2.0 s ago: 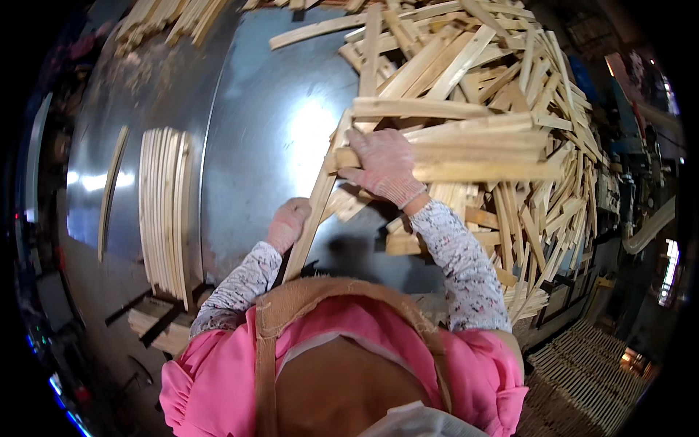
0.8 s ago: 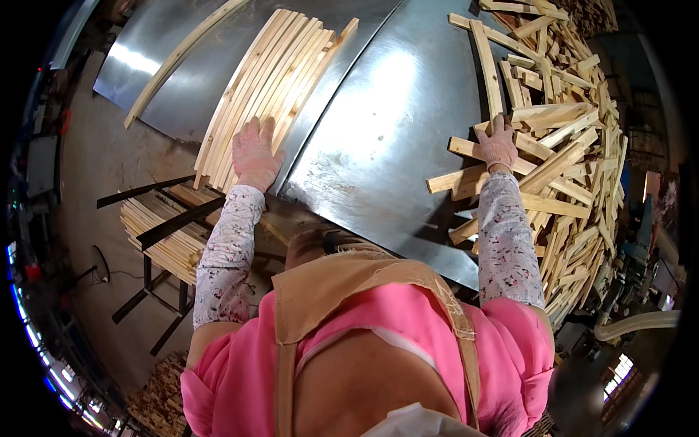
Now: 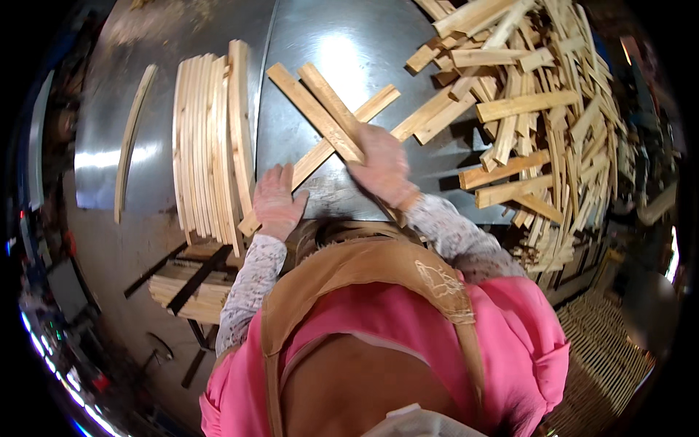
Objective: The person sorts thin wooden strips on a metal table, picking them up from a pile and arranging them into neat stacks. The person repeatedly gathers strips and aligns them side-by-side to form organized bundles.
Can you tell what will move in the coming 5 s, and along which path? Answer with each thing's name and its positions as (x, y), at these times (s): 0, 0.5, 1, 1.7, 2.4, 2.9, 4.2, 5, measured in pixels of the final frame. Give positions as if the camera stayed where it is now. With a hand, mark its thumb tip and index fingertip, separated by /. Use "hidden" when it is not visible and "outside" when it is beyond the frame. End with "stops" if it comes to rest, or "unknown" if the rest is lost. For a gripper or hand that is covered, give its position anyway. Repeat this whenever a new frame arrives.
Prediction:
row of aligned wooden strips: (208, 147) (208, 147) (208, 147) (172, 143) stops
pair of wooden strips: (333, 122) (347, 117) (287, 127) (197, 144) hidden hidden hidden hidden
thin wooden strip: (319, 155) (329, 114) (281, 130) (188, 145) hidden hidden hidden hidden
small bunch of wooden strips: hidden hidden hidden hidden (465, 24) (457, 17) (245, 108) (203, 135)
bunch of long wooden strips: hidden hidden hidden hidden (495, 58) (468, 44) (310, 87) (307, 71)
left hand: (296, 189)/(287, 164) (346, 150)/(336, 150) (303, 175)/(276, 168) (147, 173)/(139, 173) (362, 44)/(344, 22) (428, 51)/(421, 41) (241, 134)/(256, 136) (225, 207)/(205, 180)
right hand: (355, 156)/(360, 125) (348, 145)/(350, 137) (292, 146)/(297, 142) (191, 179)/(206, 149) (490, 42)/(494, 68) (453, 45)/(462, 50) (291, 110)/(299, 84) (215, 161)/(225, 132)

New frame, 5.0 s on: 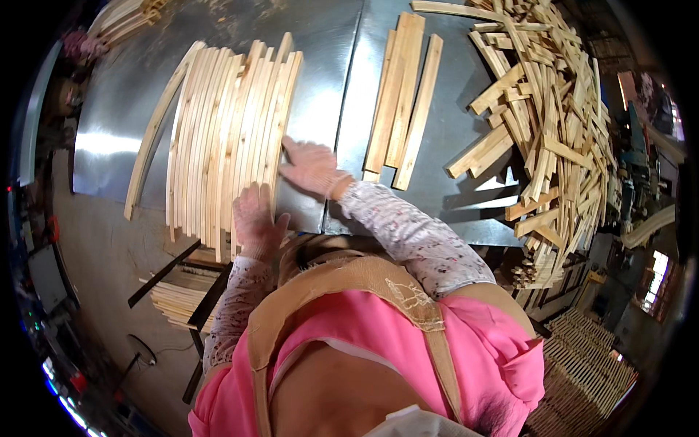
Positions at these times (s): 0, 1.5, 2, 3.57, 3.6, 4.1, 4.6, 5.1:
curved wooden strip: (154, 126) (154, 126) (154, 126) (154, 126) (154, 126) (154, 126) (158, 128) (172, 126)
bunch of long wooden strips: (395, 96) (338, 125) (339, 123) (316, 129) (316, 129) (316, 129) hidden hidden
flat wooden strip: (421, 111) (421, 111) (421, 111) (402, 39) (382, 42) (301, 142) (296, 146) hidden
left hand: (286, 218)/(265, 186) (289, 214)/(265, 190) (325, 169)/(330, 170) (197, 43)/(194, 31) (216, 43)/(213, 29) (211, 162)/(192, 152) (154, 155)/(139, 149) (156, 184)/(140, 175)
right hand: (282, 167)/(292, 138) (333, 190)/(346, 156) (342, 175)/(356, 162) (421, 126)/(434, 101) (420, 123)/(430, 95) (288, 146)/(311, 140) (309, 151)/(319, 132) (275, 75)/(284, 66)

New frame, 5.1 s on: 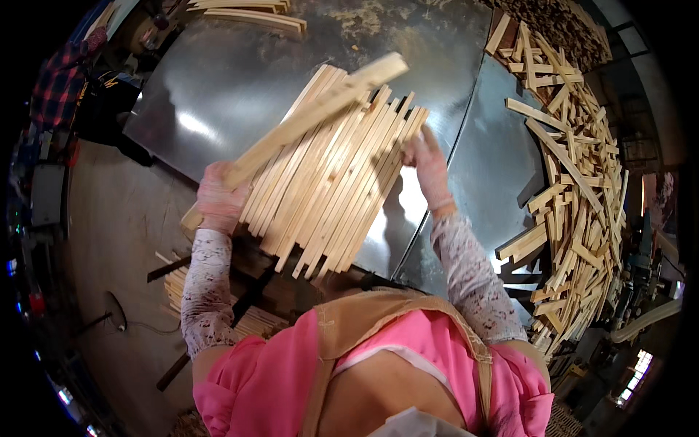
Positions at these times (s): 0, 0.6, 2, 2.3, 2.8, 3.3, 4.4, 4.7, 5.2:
curved wooden strip: (293, 129) (368, 165) (252, 113) (261, 133) (264, 125) stops
long wooden strip: hidden hidden hidden (540, 118) (540, 118) (541, 118) (473, 167) (439, 206) (384, 201)
few pale wooden strips: hidden hidden hidden (565, 166) (560, 168) (605, 174) (566, 194) (451, 212) (396, 201)
left hand: (247, 176)/(232, 158) (287, 216)/(279, 194) (227, 192)/(221, 184) (227, 208)/(223, 197) (382, 180)/(375, 161) (509, 124)/(510, 103) (432, 203)/(440, 205) (406, 269)/(410, 256) (336, 276)/(322, 260)
right hand: (416, 137)/(415, 128) (466, 127)/(459, 117) (420, 191)/(414, 192) (436, 199)/(435, 193) (553, 183)/(561, 175) (591, 186)/(602, 185) (558, 191)/(567, 194) (434, 239)/(453, 217) (392, 231)/(403, 218)

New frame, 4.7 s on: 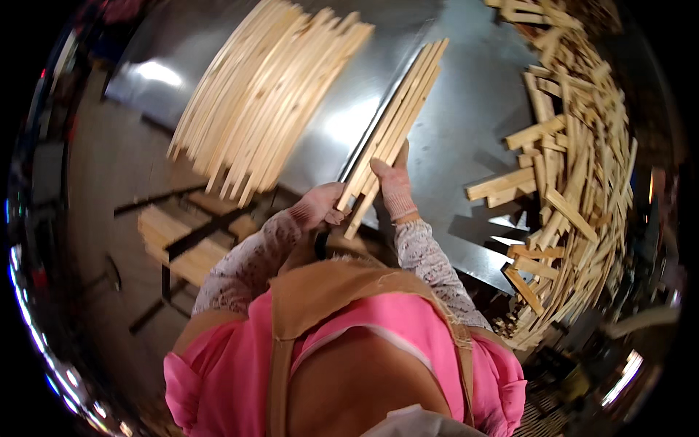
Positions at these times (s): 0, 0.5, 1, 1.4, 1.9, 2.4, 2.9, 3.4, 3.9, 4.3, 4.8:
row of aligned wooden strips: (262, 98) (262, 98) (262, 98) (262, 98) (271, 103) (260, 14) (267, 32) (284, 96) (283, 100) (277, 102) (264, 88)
curved wooden strip: (212, 65) (212, 65) (212, 65) (189, 74) stops
long wooden strip: (384, 126) (320, 120) hidden hidden hidden hidden hidden hidden hidden hidden hidden
few pale wooden strips: (400, 131) (335, 122) (335, 122) hidden hidden hidden hidden hidden hidden hidden hidden
left hand: (344, 194)/(353, 182) (262, 199)/(248, 181) (213, 141)/(204, 128) (201, 96)/(196, 85) (229, 76)/(223, 67) outside (200, 28)/(217, 16) (217, 100)/(218, 90) (232, 83)/(222, 73) (222, 83)/(223, 82) (246, 121)/(241, 87)
right hand: (376, 160)/(405, 140) (325, 151)/(347, 141) (337, 163)/(350, 148) (345, 100)/(365, 102) (334, 84)/(362, 72) outside (367, 63)/(381, 47) (371, 126)/(372, 109) (366, 137)/(365, 121) (360, 140)/(362, 125) (361, 39)/(371, 29)

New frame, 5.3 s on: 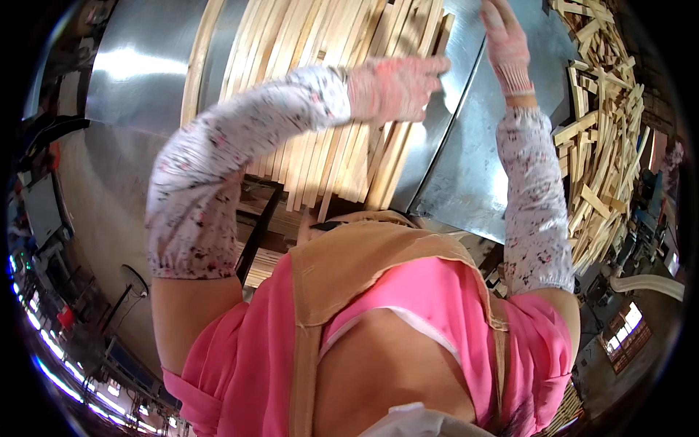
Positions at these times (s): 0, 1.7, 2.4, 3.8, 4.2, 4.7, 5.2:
knotty wooden strip: hidden (593, 172) (326, 100) (326, 100) (338, 68) (376, 88) (391, 119)
handful of wooden strips: hidden hidden (592, 197) (473, 149) (428, 136) (471, 121) (471, 121)
left hand: (391, 94)/(398, 105) (569, 189)/(562, 166) (458, 151)/(449, 126) (405, 166)/(363, 129) (311, 142)/(274, 116) (375, 151)/(335, 129) (370, 154)/(345, 134)
right hand: (489, 8)/(479, 2) (517, 190)/(518, 180) (561, 194)/(576, 192) (429, 167)/(444, 135) (397, 137)/(420, 112) (364, 152)/(356, 146) (392, 157)/(382, 143)

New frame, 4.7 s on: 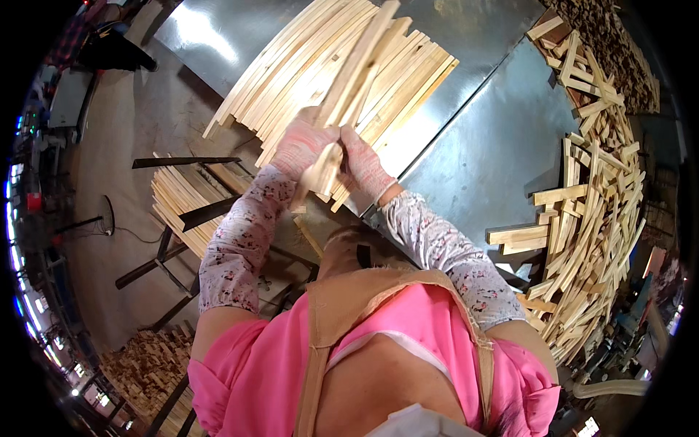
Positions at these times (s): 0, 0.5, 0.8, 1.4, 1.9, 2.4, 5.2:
knotty wooden strip: (363, 93) (365, 115) (550, 101) hidden hidden hidden hidden
handful of wooden strips: (413, 104) (413, 104) (413, 104) (413, 104) (427, 147) (416, 129) hidden
left hand: (342, 131)/(320, 113) (338, 136)/(326, 119) (336, 141)/(313, 112) (303, 119)/(290, 92) (352, 189)/(354, 148) (345, 186)/(335, 143) (563, 240)/(559, 228)
right hand: (336, 138)/(334, 138) (353, 136)/(352, 132) (540, 122)/(537, 120) (389, 138)/(405, 132) (424, 153)/(426, 144) (367, 153)/(386, 143) (583, 259)/(584, 254)

